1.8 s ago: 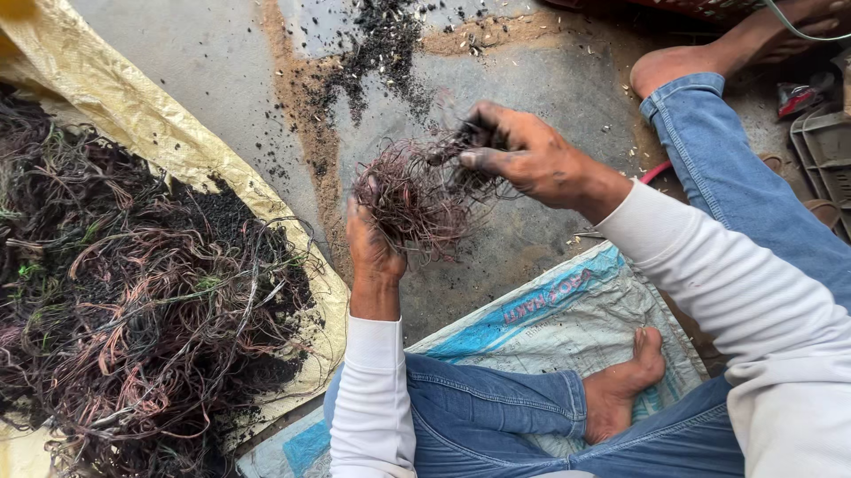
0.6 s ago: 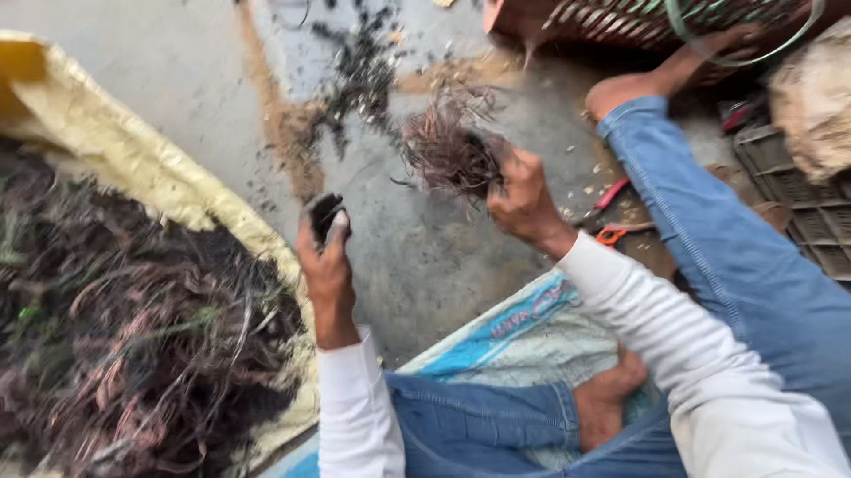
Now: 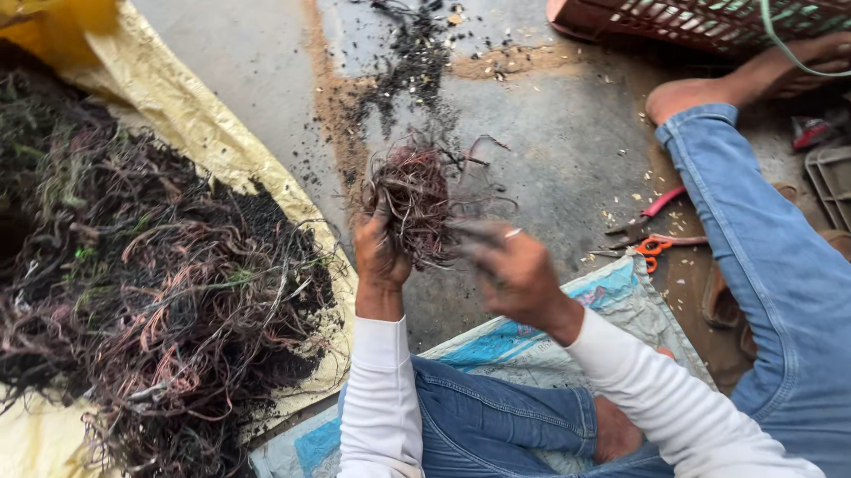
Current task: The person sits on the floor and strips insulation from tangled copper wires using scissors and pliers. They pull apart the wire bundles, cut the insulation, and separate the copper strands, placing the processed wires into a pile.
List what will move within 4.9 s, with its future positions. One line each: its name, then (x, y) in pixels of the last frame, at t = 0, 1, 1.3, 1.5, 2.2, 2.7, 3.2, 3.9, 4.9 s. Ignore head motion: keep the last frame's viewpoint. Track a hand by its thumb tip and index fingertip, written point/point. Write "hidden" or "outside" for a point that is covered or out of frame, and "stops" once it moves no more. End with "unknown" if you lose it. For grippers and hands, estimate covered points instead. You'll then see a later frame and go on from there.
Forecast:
tangled copper wire bundle: (416, 199) (451, 185) (455, 194) (454, 203) (457, 210) (462, 203) (462, 203) (460, 204) (450, 197)
left hand: (384, 192)/(389, 176) (417, 211)/(394, 164) (415, 206)/(407, 169) (412, 202)/(406, 171) (418, 206)/(409, 176) (418, 205)/(408, 172) (416, 203)/(409, 172) (416, 204)/(408, 170) (471, 211)/(419, 167)
right hand: (477, 260)/(461, 240) (493, 183)/(487, 179) (499, 196)/(482, 187) (517, 195)/(505, 183) (504, 209)/(497, 179) (531, 157)/(527, 153) (557, 136)/(546, 133) (541, 157)/(536, 135) (500, 181)/(501, 159)

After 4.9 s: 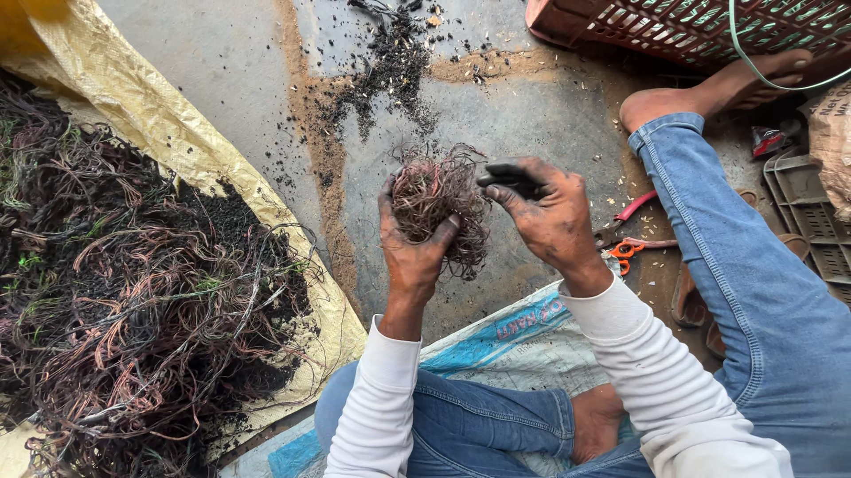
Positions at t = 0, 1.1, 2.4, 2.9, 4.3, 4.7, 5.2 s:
left hand: (457, 220)/(404, 175) (449, 238)/(414, 178) (440, 227)/(421, 183) (444, 229)/(424, 184) (452, 244)/(419, 179) (442, 241)/(428, 187) (443, 243)/(427, 187)
right hand: (487, 191)/(488, 168) (470, 226)/(469, 196) (503, 204)/(507, 192) (507, 184)/(510, 150) (487, 207)/(489, 203) (488, 208)/(496, 197) (491, 212)/(504, 202)

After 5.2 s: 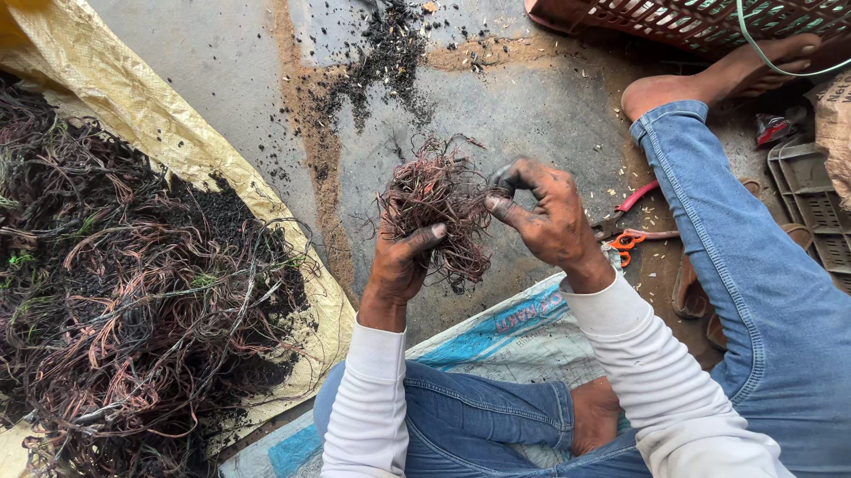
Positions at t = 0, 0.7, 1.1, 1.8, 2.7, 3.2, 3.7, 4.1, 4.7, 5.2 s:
right hand: (488, 203)/(502, 192) (512, 214)/(513, 193) (504, 202)/(520, 181) (512, 221)/(535, 131) (494, 196)/(495, 188) (512, 192)/(502, 188) (509, 192)/(515, 177) (506, 181)/(506, 176) (478, 235)/(479, 213) (486, 225)/(485, 217)

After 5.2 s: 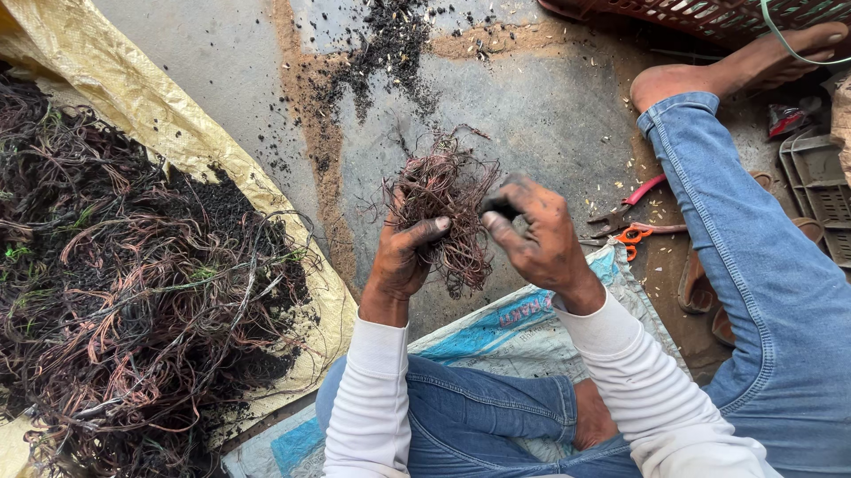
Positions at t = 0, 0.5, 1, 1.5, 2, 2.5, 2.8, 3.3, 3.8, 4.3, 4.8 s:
tangled copper wire bundle: (443, 208) (442, 208) (442, 208) (424, 191) (424, 206) (427, 222) (422, 215) stops
long silvery wire strand: hidden hidden hidden hidden hidden hidden (497, 215) (498, 220) (497, 213) (492, 216) (478, 219)
left hand: (439, 225)/(429, 181) (441, 225)/(432, 183) (436, 228)/(425, 180) (408, 213)/(430, 182) (420, 208)/(414, 181) (419, 221)/(415, 198) (416, 210)/(414, 188) (414, 210)/(408, 191) (414, 209)/(412, 185) stops
right hand: (487, 218)/(486, 210) (483, 224)/(487, 219) (512, 199)/(529, 178) (432, 257)/(439, 195) (503, 212)/(484, 202) (491, 183)/(485, 172) (508, 181)/(509, 169) (520, 166)/(516, 160) (520, 178)/(519, 158) (500, 187)/(518, 152) (467, 223)/(466, 207)

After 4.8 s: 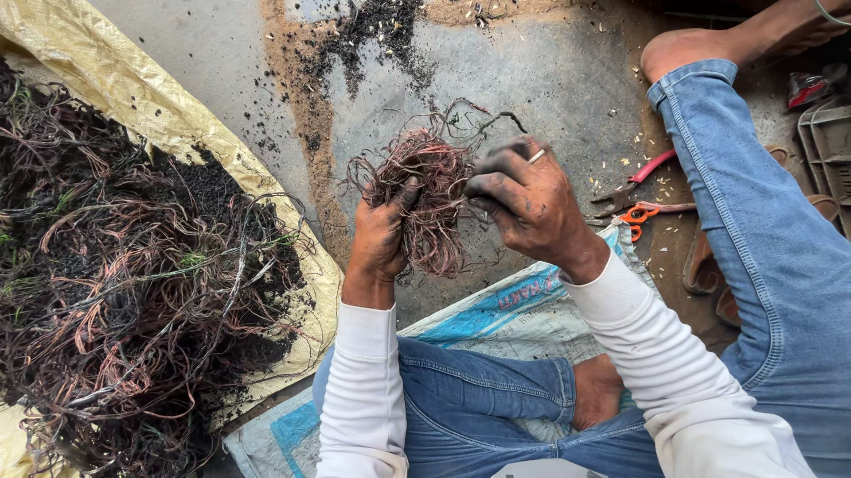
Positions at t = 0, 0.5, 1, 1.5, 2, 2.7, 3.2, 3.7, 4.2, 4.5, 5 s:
tangled copper wire bundle: (423, 195) (418, 195) (417, 192) (458, 242) (458, 250) (459, 271) stops
long silvery wire strand: (484, 199) (468, 203) (536, 175) (632, 191) (643, 134) (528, 192) (547, 159) (580, 150) (586, 158) (576, 153) (519, 166)
left hand: (414, 182)/(416, 163) (410, 178)/(411, 153) (401, 175)/(405, 160) (434, 218)/(441, 200) (445, 235)/(427, 214) (524, 211)/(524, 193) (522, 202)/(526, 188) (520, 216)/(519, 206) (508, 205)/(515, 210) (504, 198)/(513, 207) (501, 197)/(506, 200)
right hand: (472, 204)/(471, 187) (475, 216)/(476, 198) (603, 183)/(605, 166) (735, 168)/(735, 151) (788, 58)/(794, 38) (544, 184)/(544, 176) (579, 135)/(583, 131) (726, 58)/(730, 54) (743, 62)/(743, 68) (732, 50)/(721, 61) (572, 153)/(539, 149)

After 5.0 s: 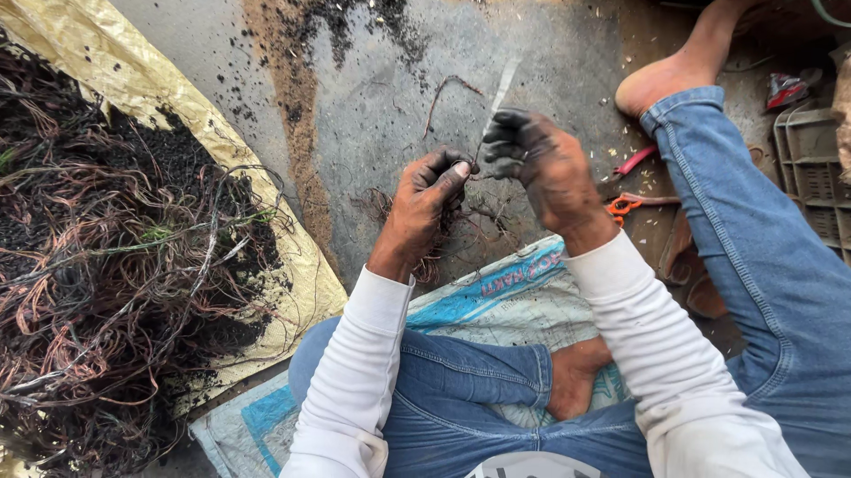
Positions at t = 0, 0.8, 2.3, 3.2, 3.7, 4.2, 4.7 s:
long silvery wire strand: (484, 135) (463, 151) (442, 151) (448, 155) (443, 158) (442, 164) (458, 158)
left hand: (464, 167)/(470, 171) (450, 163)/(455, 170) (418, 143)/(419, 137) (445, 153)/(424, 142) (440, 154)/(421, 129) stops
right hand: (537, 123)/(505, 118) (489, 157)/(492, 145) (491, 174)/(496, 158) (475, 169)/(472, 170) (475, 181)/(473, 179) (477, 188)/(475, 181) (492, 179)/(489, 169)

